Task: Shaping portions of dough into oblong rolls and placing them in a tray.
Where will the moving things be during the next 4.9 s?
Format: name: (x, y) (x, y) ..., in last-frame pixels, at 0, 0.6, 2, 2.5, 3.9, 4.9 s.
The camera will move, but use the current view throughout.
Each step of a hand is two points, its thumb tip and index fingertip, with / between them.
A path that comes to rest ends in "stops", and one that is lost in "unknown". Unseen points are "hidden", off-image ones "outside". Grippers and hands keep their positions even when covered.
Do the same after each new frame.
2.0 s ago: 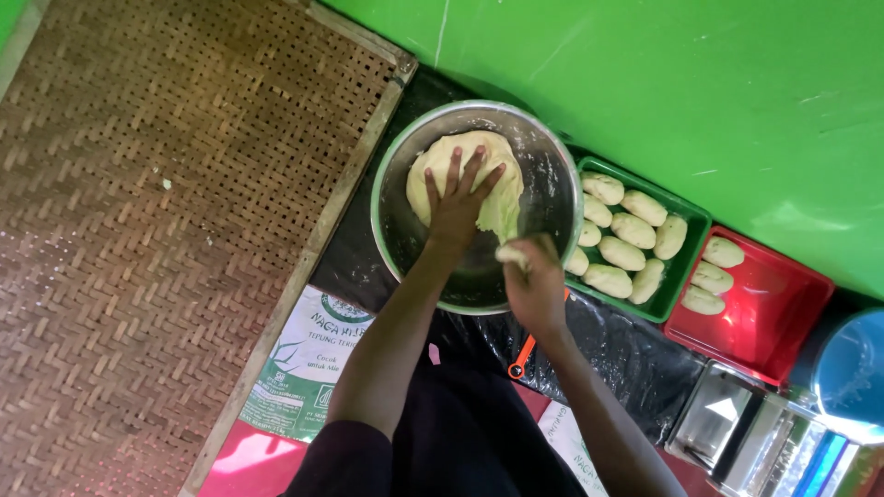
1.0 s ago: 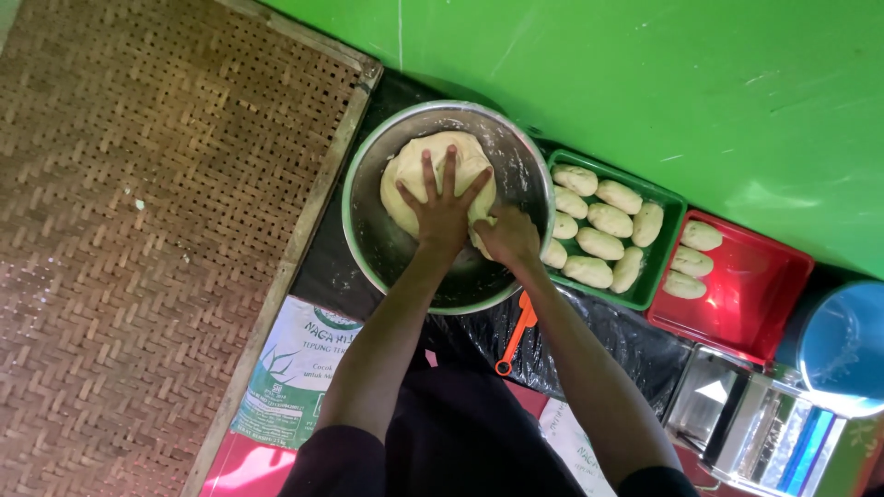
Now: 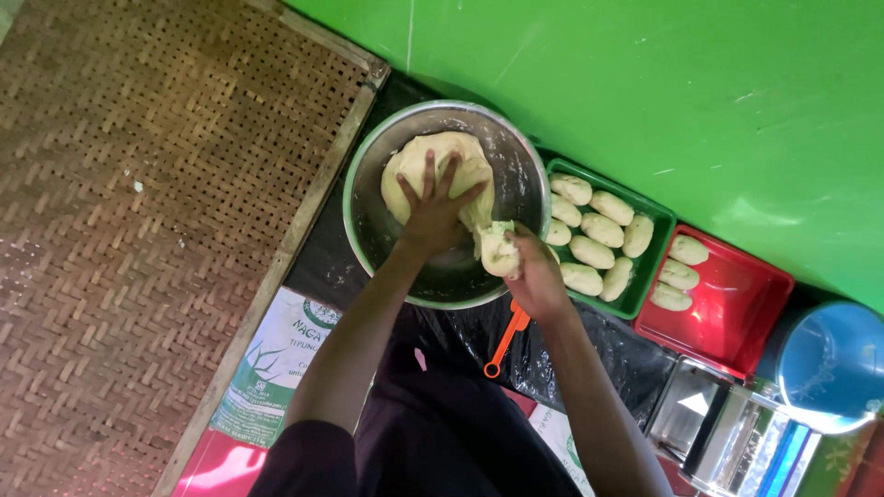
small dough portion: (499, 248) (519, 238) (478, 241) (513, 241) (496, 229) (509, 225)
large lump of dough: (437, 179) (446, 200) stops
left hand: (464, 228)/(484, 185) (481, 248)/(488, 211) (453, 173)/(502, 162) (523, 228)/(516, 174) (505, 219)/(504, 154) (462, 185)/(479, 173)
right hand: (510, 233)/(497, 220) (533, 222)/(517, 196) (487, 223)/(476, 239) (571, 238)/(550, 131) (557, 210)/(533, 137) (574, 204)/(523, 166)

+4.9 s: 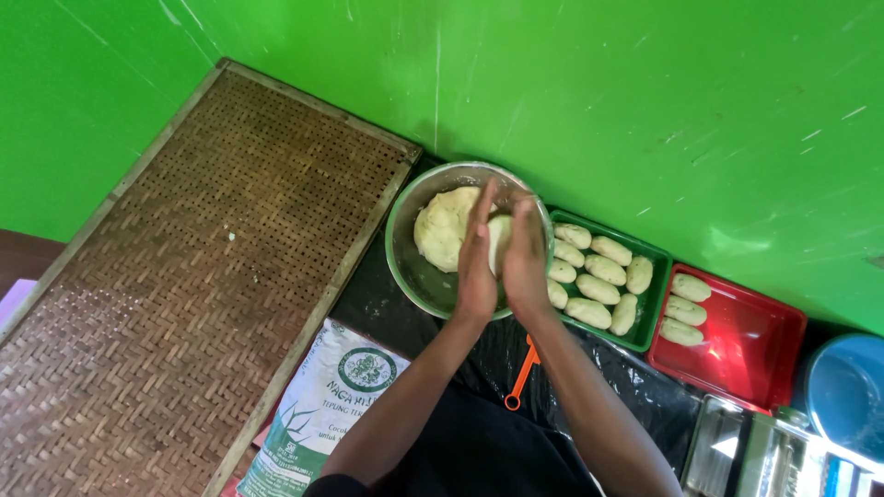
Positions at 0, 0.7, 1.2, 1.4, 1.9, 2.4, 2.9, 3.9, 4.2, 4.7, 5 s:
small dough portion: (499, 242) (468, 243) (468, 243) (473, 248) (472, 267) (491, 257) (511, 242) (478, 237) (486, 245) (474, 239) (462, 236)
left hand: (465, 218)/(481, 216) (440, 192)/(472, 205) (450, 215)/(473, 214) (459, 222)/(479, 204) (451, 193)/(452, 154) (445, 213)/(486, 179) (472, 232)/(503, 186) (437, 189)/(459, 151) (450, 192)/(476, 182) (438, 190)/(475, 186) (433, 191)/(476, 186)
right hand: (529, 203)/(502, 195) (517, 229)/(489, 188) (472, 270)/(455, 241) (508, 247)/(476, 225) (492, 292)/(480, 231) (517, 256)/(516, 230) (574, 191)/(555, 135) (519, 193)/(495, 170) (501, 222)/(495, 177) (502, 229)/(475, 261) (474, 241)/(472, 177)

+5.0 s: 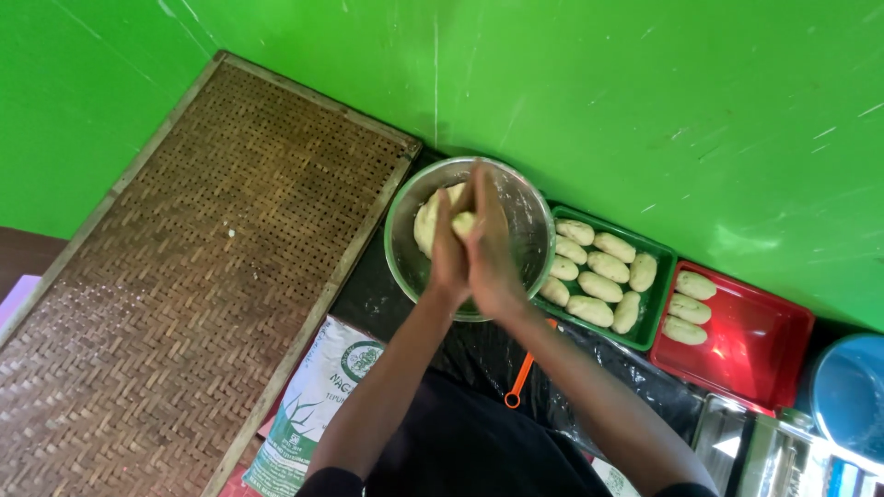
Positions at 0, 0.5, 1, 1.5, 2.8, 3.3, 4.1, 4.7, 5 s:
small dough portion: (464, 226) (470, 237) (461, 230) (445, 247) (464, 247) (494, 231) (479, 227) (533, 263) (562, 295)
left hand: (435, 180)/(479, 174) (447, 215)/(481, 197) (431, 217)/(455, 209) (431, 190)/(462, 185) (411, 179)/(438, 178) (460, 204)/(476, 189) (472, 201)/(484, 198) (516, 255)/(516, 257) (565, 284)/(557, 288)
right hand: (477, 232)/(475, 166) (484, 252)/(487, 179) (553, 165)/(525, 139) (459, 282)/(457, 195) (497, 255)/(487, 241) (542, 181)/(522, 147) (512, 211)/(493, 172) (537, 291)/(541, 243) (568, 320)/(574, 284)

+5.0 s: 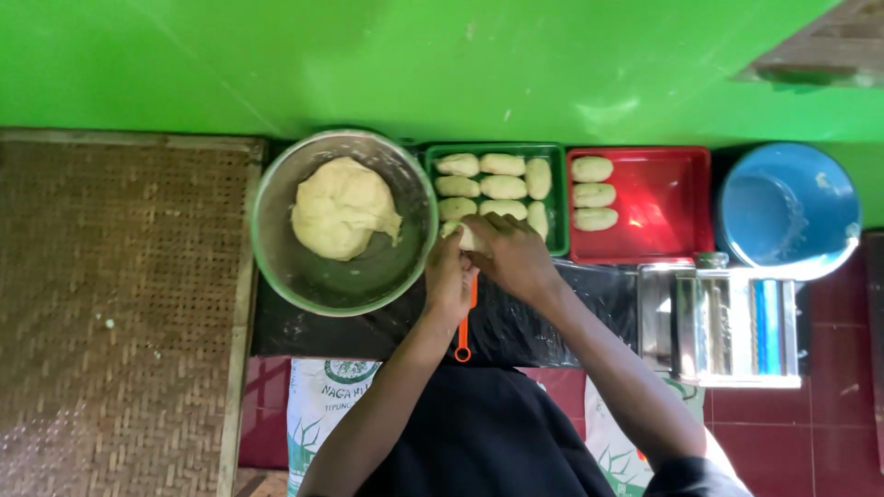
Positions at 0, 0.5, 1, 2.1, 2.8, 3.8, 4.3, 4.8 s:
small dough portion: (461, 236) (602, 241) (605, 241) (604, 251) stops
left hand: (462, 224)/(461, 228) (476, 258)/(484, 257) (478, 267)/(487, 269) (429, 272)/(433, 291) (348, 261)/(328, 235) (392, 230)/(380, 188) stops
right hand: (473, 260)/(464, 223) (613, 253)/(605, 230) (618, 249)/(610, 234) (489, 232)/(485, 223) (371, 226)/(405, 180) (389, 242)/(389, 230) (377, 216)/(396, 167) (383, 232)/(374, 206)

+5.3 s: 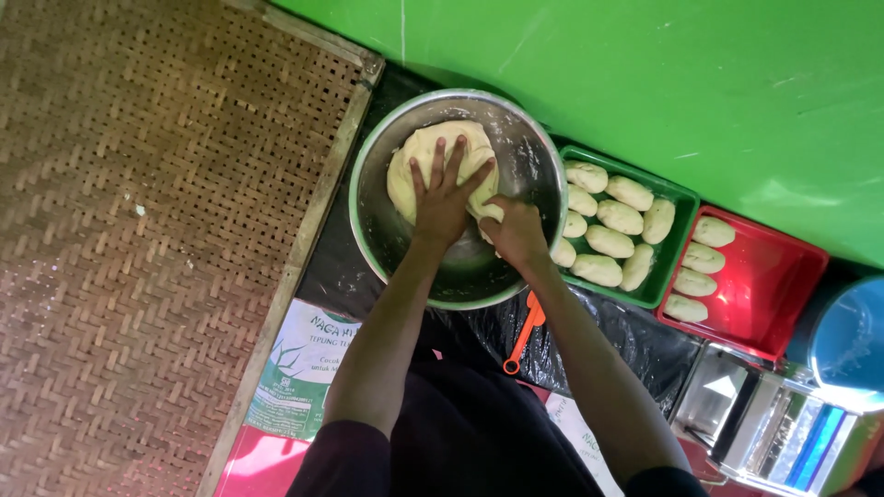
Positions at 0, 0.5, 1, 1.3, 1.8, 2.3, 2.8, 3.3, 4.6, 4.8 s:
small dough portion: (490, 217) (499, 243) (517, 225) (507, 208) (499, 223) (440, 264) (540, 246) (560, 242) (573, 294) (581, 272)
large lump of dough: (441, 171) (438, 172) (442, 172) (446, 171) (447, 171) (448, 161) (464, 167) (459, 174) stops
left hand: (468, 196)/(491, 162) (465, 190)/(491, 162) (487, 217)/(495, 167) (482, 210)/(499, 173) (470, 201)/(496, 169) (473, 201)/(494, 156) (477, 198)/(504, 160) (502, 214)/(495, 167) (526, 234)/(573, 222) (538, 239)/(560, 225)
right hand: (482, 222)/(482, 209) (492, 244)/(494, 233) (512, 226)/(516, 209) (488, 209)/(518, 195) (493, 211)/(497, 214) (437, 256)/(426, 237) (574, 221)/(549, 205) (593, 240)/(600, 215) (559, 291)/(563, 287) (586, 263)/(578, 292)

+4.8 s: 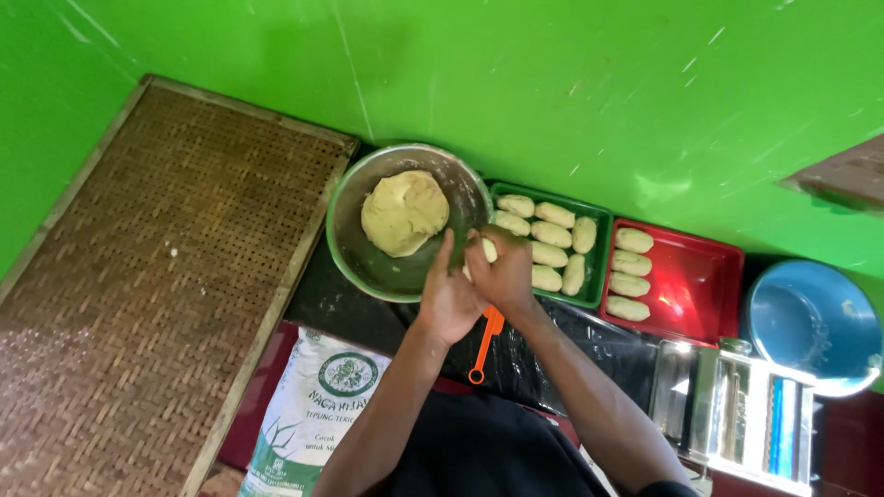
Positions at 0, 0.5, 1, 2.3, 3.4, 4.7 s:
small dough portion: (483, 254) (448, 238) (440, 252) (484, 257) (435, 265) (447, 242)
left hand: (446, 231)/(480, 239) (467, 215)/(476, 213) (414, 209)/(432, 229) (430, 222)/(468, 216) (394, 187)/(423, 148) (392, 236)/(426, 169)
right hand: (470, 232)/(471, 256) (471, 221)/(472, 165) (487, 234)/(464, 195) (463, 243)/(461, 238) (461, 280)/(438, 215) (489, 214)/(470, 152)

